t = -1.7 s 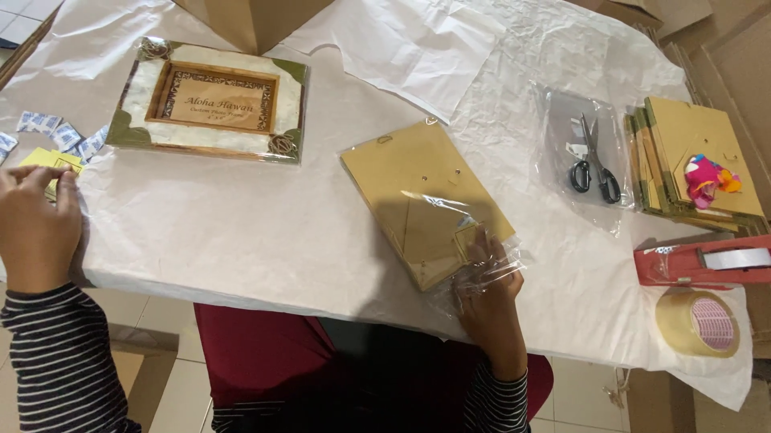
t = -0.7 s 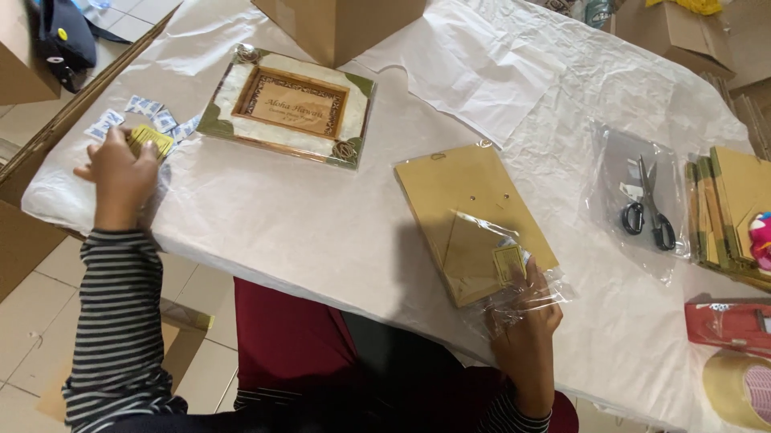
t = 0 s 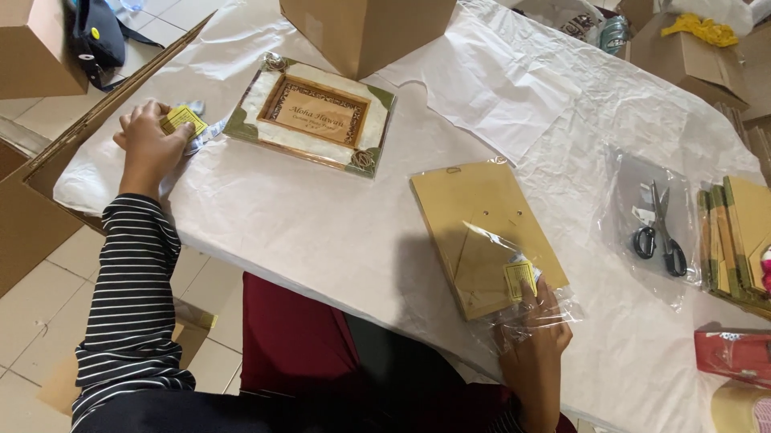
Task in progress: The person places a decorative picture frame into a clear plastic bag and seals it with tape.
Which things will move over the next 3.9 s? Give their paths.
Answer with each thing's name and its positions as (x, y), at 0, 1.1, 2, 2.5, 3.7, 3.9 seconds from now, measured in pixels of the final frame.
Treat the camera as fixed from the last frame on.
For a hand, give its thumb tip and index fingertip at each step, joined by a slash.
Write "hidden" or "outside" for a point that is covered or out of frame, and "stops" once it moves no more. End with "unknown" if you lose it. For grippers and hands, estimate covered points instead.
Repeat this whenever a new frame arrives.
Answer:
yellow label cards: (184, 121) (157, 127) (163, 143) stops
left hand: (192, 125)/(173, 115) (154, 127)/(147, 108) (160, 105)/(149, 100) (211, 133)/(204, 119) (170, 134)/(157, 109) (193, 141)/(186, 121)
right hand: (498, 328)/(523, 280) (499, 341)/(534, 306) (498, 339)/(534, 306) (499, 338)/(533, 308) (496, 337)/(529, 313) (496, 336)/(530, 306)

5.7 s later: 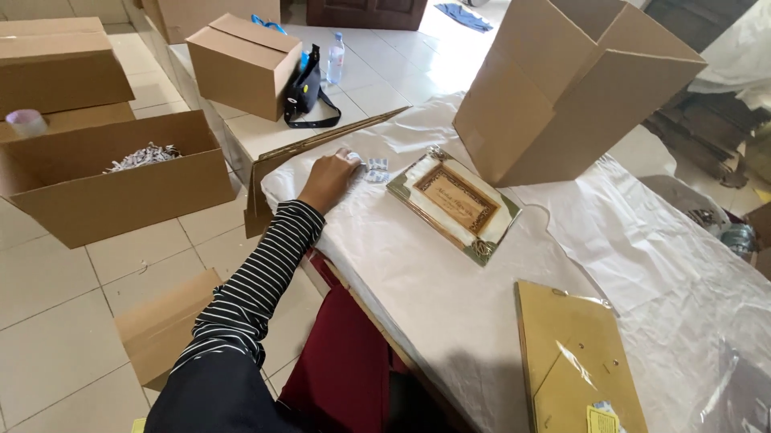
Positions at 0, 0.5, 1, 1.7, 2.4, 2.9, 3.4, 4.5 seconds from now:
picture frame in clear plastic bag: (578, 364) (578, 364) (578, 364) (573, 352) (578, 366) (569, 381) (554, 381) (555, 382)
left hand: (358, 171)/(359, 169) (341, 142)/(342, 148) (397, 186)/(394, 169) outside outside outside outside outside

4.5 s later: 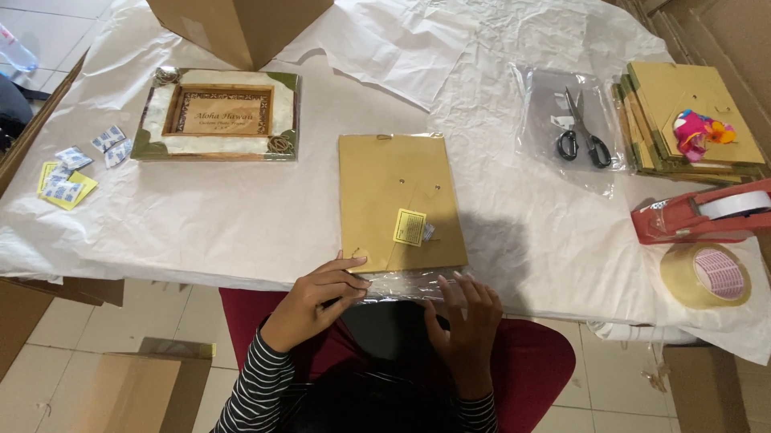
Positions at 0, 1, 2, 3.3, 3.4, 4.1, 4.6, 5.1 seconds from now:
left hand: (360, 299)/(368, 294) (367, 297)/(373, 289) (364, 283)/(368, 280) (355, 287)/(365, 279) (357, 282)/(364, 282) (355, 260)/(363, 262) (352, 250)/(359, 257) (357, 242)/(358, 257)
right hand: (429, 300)/(441, 281) (449, 296)/(452, 293) (457, 279)/(452, 281) (468, 296)/(463, 294) (471, 295)/(461, 294) (475, 276)/(469, 279) (474, 263)/(470, 277) (474, 254)/(471, 272)

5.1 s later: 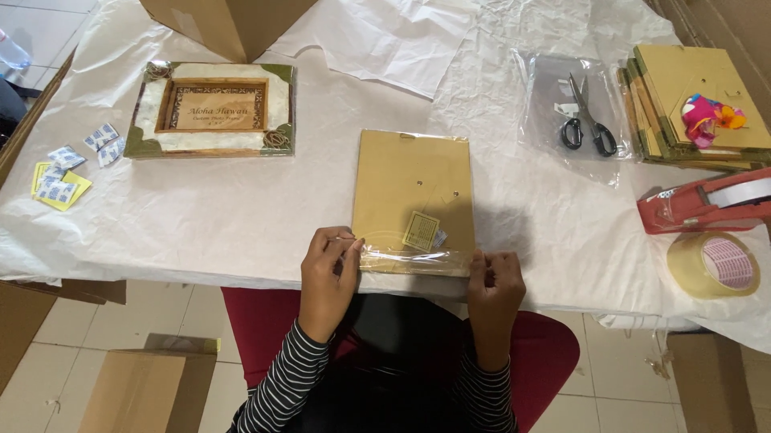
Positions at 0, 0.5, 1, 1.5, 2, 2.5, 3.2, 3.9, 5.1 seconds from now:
left hand: (359, 241)/(360, 257) (360, 242)/(355, 259) (359, 245)/(354, 257) (356, 245)/(353, 257) (356, 244)/(353, 258) (391, 280)/(390, 250) (409, 266)/(404, 243) (413, 289)/(415, 286) (403, 282)/(418, 273)
right hand: (479, 251)/(476, 269) (475, 249)/(480, 262) (421, 261)/(424, 251) (409, 263)/(415, 257) (411, 254)/(416, 255) (412, 255)/(420, 258) (417, 261)/(417, 259) (422, 287)/(420, 288) (431, 281)/(428, 275)

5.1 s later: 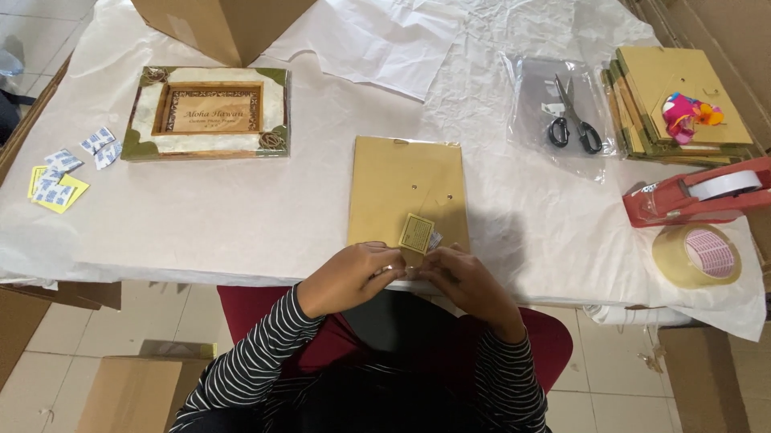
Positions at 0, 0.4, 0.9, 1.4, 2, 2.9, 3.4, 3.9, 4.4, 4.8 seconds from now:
picture frame in clear plastic bag: (407, 207) (408, 208) (408, 207) (408, 206) (411, 201) stops
left hand: (395, 274)/(410, 264) (395, 274)/(409, 266) (400, 270)/(408, 264) (397, 254)/(404, 243) (399, 250)/(381, 251) (394, 244)/(359, 241) (374, 245)/(357, 228) (358, 230)/(354, 223) (357, 230)/(361, 217) (416, 289)/(414, 246)
right hand: (422, 272)/(420, 266) (421, 280)/(420, 280) (421, 266)/(421, 262) (419, 253)/(426, 249) (417, 250)/(442, 252) (433, 249)/(458, 257) (434, 248)/(458, 257) (436, 242)/(458, 252) (444, 245)/(461, 250) (447, 243)/(459, 252)

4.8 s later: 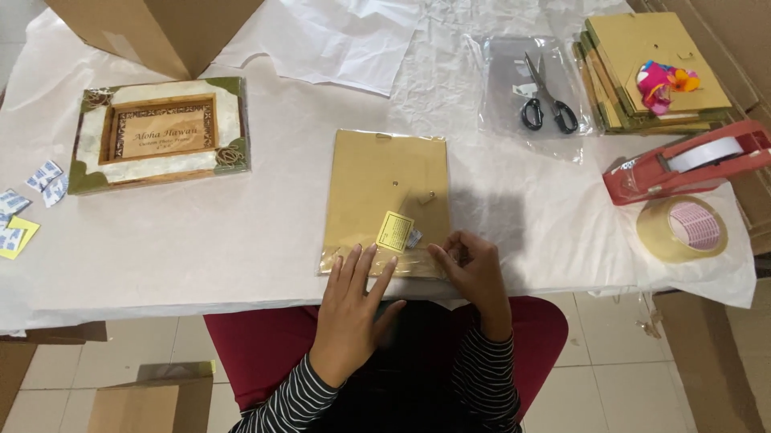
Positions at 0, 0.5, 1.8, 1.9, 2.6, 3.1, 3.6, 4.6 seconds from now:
right hand: (431, 249)/(444, 257) (530, 244)/(540, 248) (687, 150)/(692, 150) (701, 150)/(688, 155) (689, 152)/(700, 170) (652, 164)/(652, 165) (658, 159)/(639, 167) (660, 159)/(637, 178)

